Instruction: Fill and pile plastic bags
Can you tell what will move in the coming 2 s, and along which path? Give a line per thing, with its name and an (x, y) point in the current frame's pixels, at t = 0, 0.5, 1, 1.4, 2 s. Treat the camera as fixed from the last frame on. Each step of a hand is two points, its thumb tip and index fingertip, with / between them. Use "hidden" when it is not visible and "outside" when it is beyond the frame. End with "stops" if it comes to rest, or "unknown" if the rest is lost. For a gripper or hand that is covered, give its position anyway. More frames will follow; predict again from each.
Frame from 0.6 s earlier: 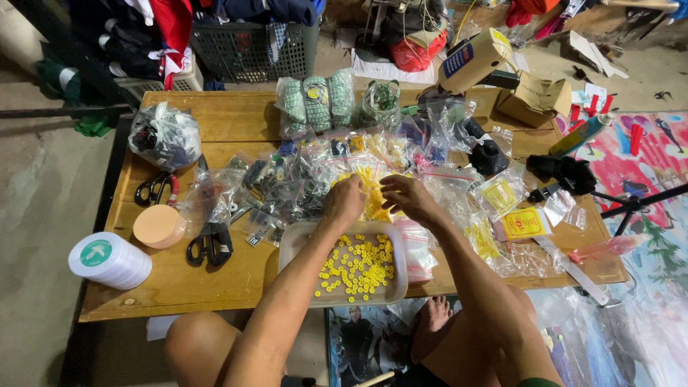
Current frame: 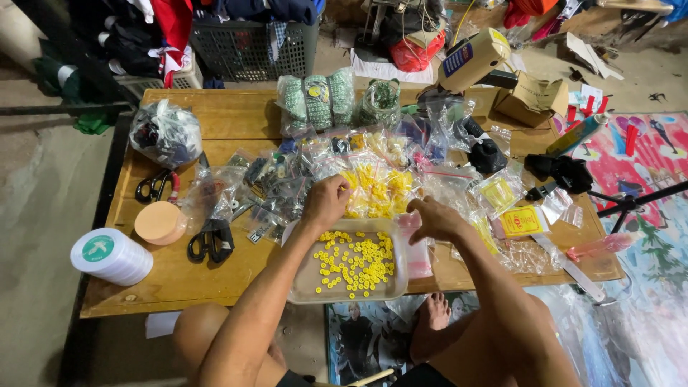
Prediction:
small empty clear zip bag: hidden (412, 226) (396, 207) (370, 216) (358, 226)
left hand: (351, 194)/(349, 192) (349, 214)/(348, 214) (363, 219)/(362, 210) (370, 213)/(370, 219) (373, 217)/(361, 221)
right hand: (411, 245)/(409, 213) (418, 226)/(419, 225) (410, 201)/(408, 198) (381, 213)/(380, 209) (367, 222)/(365, 212)

